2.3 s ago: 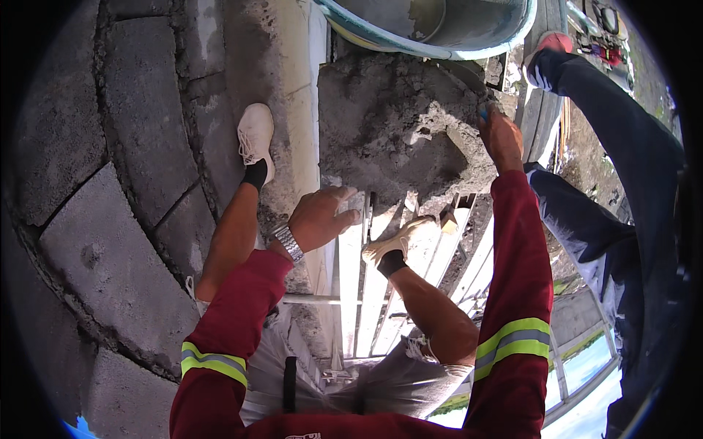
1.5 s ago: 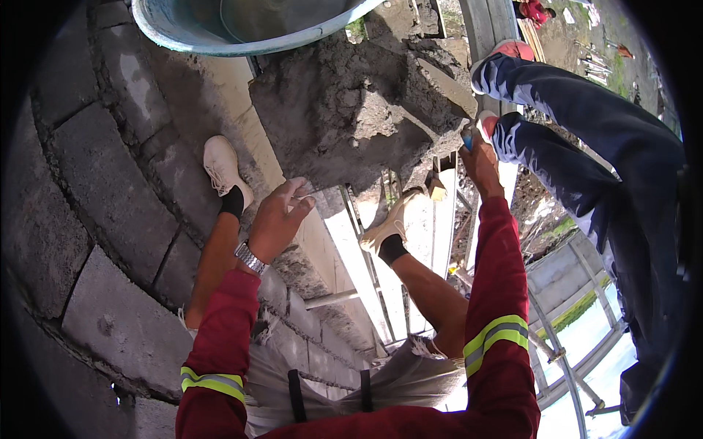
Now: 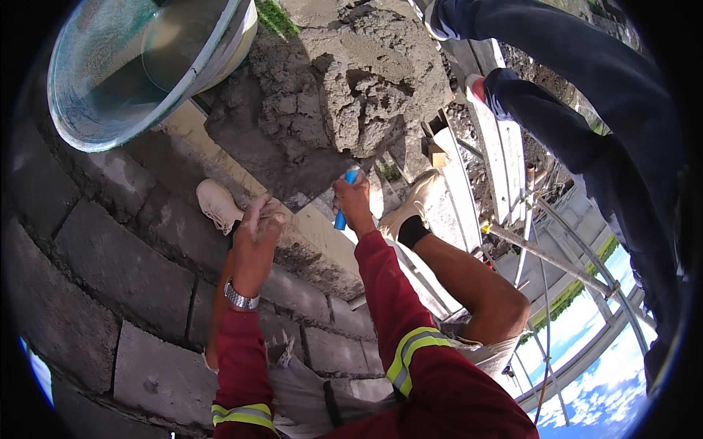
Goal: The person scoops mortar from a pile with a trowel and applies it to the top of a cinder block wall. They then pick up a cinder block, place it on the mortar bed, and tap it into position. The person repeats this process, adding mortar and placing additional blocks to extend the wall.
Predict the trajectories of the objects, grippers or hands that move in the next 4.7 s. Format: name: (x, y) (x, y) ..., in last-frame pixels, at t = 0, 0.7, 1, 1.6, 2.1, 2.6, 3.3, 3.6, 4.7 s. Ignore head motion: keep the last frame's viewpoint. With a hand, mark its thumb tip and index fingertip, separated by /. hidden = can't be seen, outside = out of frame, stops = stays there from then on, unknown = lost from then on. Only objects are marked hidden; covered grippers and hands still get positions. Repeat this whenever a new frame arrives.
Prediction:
steel trowel with blue handle: (356, 157) (407, 149) (361, 161) (364, 139) (383, 134) (376, 108) (581, 356) hidden hidden
left hand: (279, 216)/(268, 196) (292, 215)/(280, 199) (292, 208)/(280, 191) (276, 214)/(265, 195) (282, 209)/(270, 192) (271, 211)/(260, 193) outside unknown
right hand: (338, 182)/(345, 179) (367, 177)/(379, 178) (342, 201)/(360, 187) (352, 167)/(355, 165) (360, 169)/(367, 165) (362, 143)/(371, 147) (540, 391)/(544, 384) outside unknown

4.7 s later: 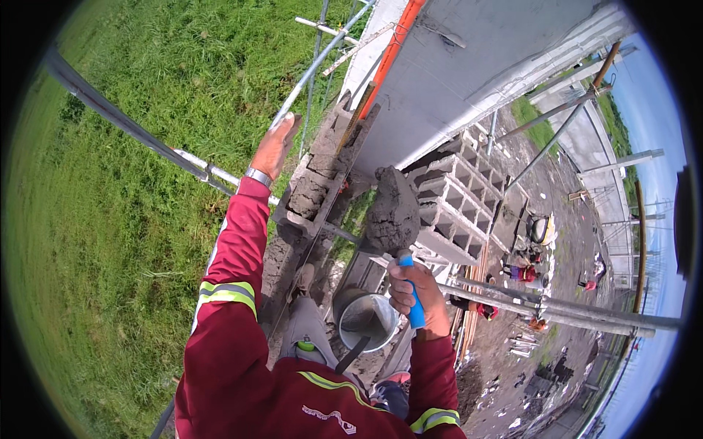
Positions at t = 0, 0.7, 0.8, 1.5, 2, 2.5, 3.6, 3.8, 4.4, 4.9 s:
steel trowel with blue handle: (397, 236) (369, 176) (388, 171) (382, 190) (388, 168) (361, 161) (408, 153) (385, 148) (395, 192) (362, 234)
left hand: (287, 115)/(296, 116) (330, 94)/(336, 100) (328, 96)/(335, 103) (316, 137)/(315, 146) (319, 175)/(322, 171) (298, 166)/(297, 155) (324, 141)/(323, 114) (337, 138)/(334, 116) (303, 115)/(307, 100) (284, 188)/(287, 174)
right hand: (398, 267)/(397, 272) (353, 201)/(364, 203) (371, 205)/(386, 200) (385, 229)/(392, 209) (405, 199)/(407, 193) (387, 187)/(389, 183) (408, 190)/(420, 188) (393, 177)/(401, 177) (396, 224)/(391, 219) (344, 277)/(357, 270)

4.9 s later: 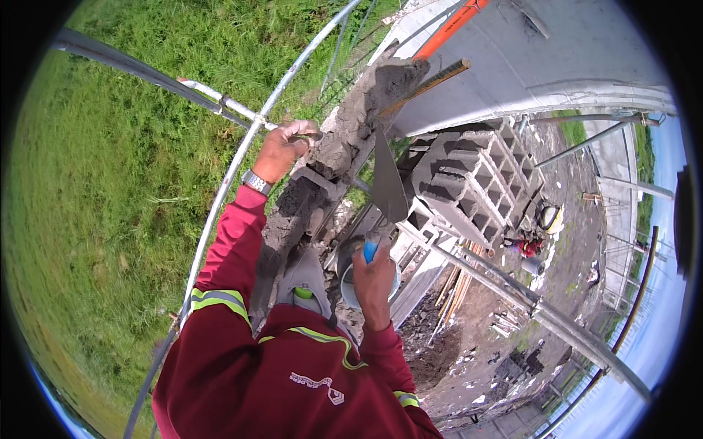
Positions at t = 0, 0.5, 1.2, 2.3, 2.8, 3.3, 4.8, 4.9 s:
steel trowel with blue handle: (388, 206) (379, 160) (351, 152) (401, 196) (379, 190) (376, 172) (421, 129) (420, 126)
left hand: (307, 141)/(312, 125) (306, 151)/(312, 135) (305, 153)/(317, 140) (300, 149)/(315, 136) (296, 156)/(296, 141) (296, 157)/(294, 153) (337, 134)/(320, 100) (337, 136)/(318, 101)
right hand: (361, 250)/(375, 244) (413, 200)/(410, 186) (371, 158)/(371, 166) (400, 241)/(413, 230) (371, 228)/(385, 228) (388, 190)/(394, 192) (437, 158)/(452, 155) (439, 154)/(453, 150)

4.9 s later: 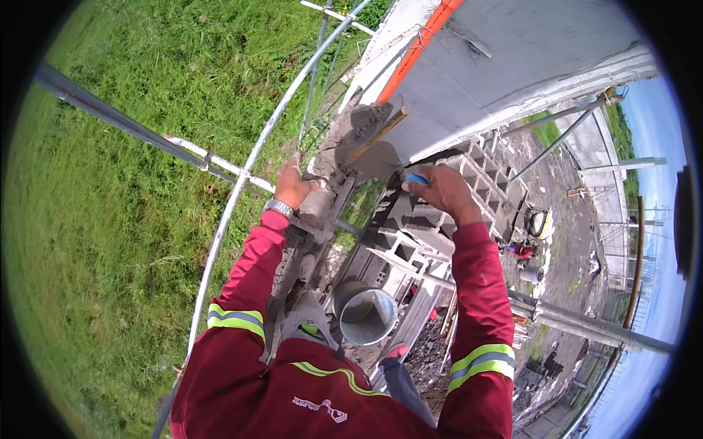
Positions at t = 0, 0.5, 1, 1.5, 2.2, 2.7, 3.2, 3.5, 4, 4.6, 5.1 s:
steel trowel with blue handle: (389, 165) (376, 156) (388, 158) (375, 221) (418, 178) (395, 161) (401, 151) (410, 132) (420, 148) (392, 130) (409, 158)
left hand: (318, 184)/(297, 154) (323, 182)/(294, 159) (326, 180)/(297, 159) (325, 165)/(305, 141) (330, 135)/(323, 113) (347, 136)/(344, 111) (350, 118)/(348, 106) (349, 113)/(345, 107) (341, 103)/(342, 96) (341, 113)/(342, 102) (355, 105)/(359, 90)
right hand: (408, 187)/(421, 181) (400, 169)/(409, 162) (409, 177)/(424, 176) (391, 238)/(395, 251) (415, 208)/(423, 212) (387, 201)/(398, 189) (403, 186)/(411, 169) (419, 172)/(425, 158) (424, 187)/(430, 176) (394, 166)/(400, 156) (402, 191)/(408, 187)

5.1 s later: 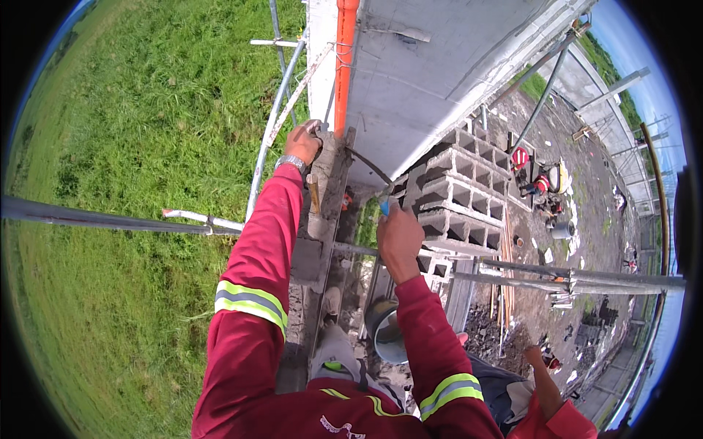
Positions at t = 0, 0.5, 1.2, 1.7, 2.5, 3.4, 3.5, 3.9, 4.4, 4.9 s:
steel trowel with blue handle: (384, 181) (375, 206) (369, 168) (375, 202) (352, 159) (349, 139) (351, 134) (355, 136) (398, 154) (388, 195)
left hand: (318, 141)/(317, 123) (292, 166)/(298, 149) (305, 144)/(307, 126) (308, 147)/(313, 135) (303, 178)/(302, 163) (292, 193)/(288, 174) (289, 197)/(285, 177) (299, 194)/(299, 182) (306, 191)/(298, 185) (303, 189)/(293, 187)
right hand: (387, 218)/(393, 211) (393, 244)/(396, 227) (380, 205)/(386, 194) (380, 231)/(384, 214) (371, 171)/(372, 172) (379, 149)/(379, 152) (380, 147)/(379, 150) (383, 152)/(383, 156) (420, 189)/(422, 187) (385, 237)/(394, 222)

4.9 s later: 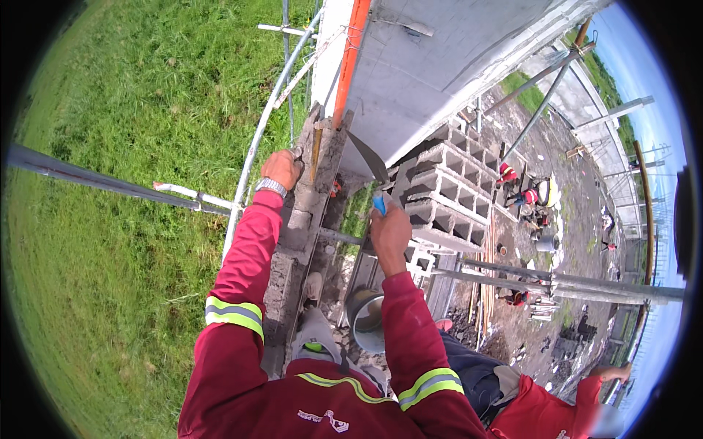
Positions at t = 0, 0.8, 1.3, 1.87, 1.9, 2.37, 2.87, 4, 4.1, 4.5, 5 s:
steel trowel with blue handle: (379, 176) (357, 156) (366, 162) (415, 347) (414, 352) (390, 386) (399, 418) (392, 382) (392, 382) (387, 374) (365, 376)
left hand: (298, 164)/(288, 162) (303, 164)/(295, 159) (297, 163)/(294, 160) (289, 160)/(287, 144) (288, 160)/(286, 143) (257, 152)/(252, 142) (406, 273)/(402, 262) (326, 333)/(316, 312) (332, 324)/(326, 305) (400, 316)/(398, 307) (388, 353)/(392, 339)
right hand: (373, 215)/(383, 203) (371, 185)/(373, 179) (380, 195)/(384, 186) (402, 373)/(404, 377) (401, 378)/(402, 382) (379, 405)/(384, 404) (387, 424)/(385, 425) (384, 390)/(380, 389) (375, 385)/(379, 387) (374, 372)/(373, 372) (363, 374)/(358, 371)

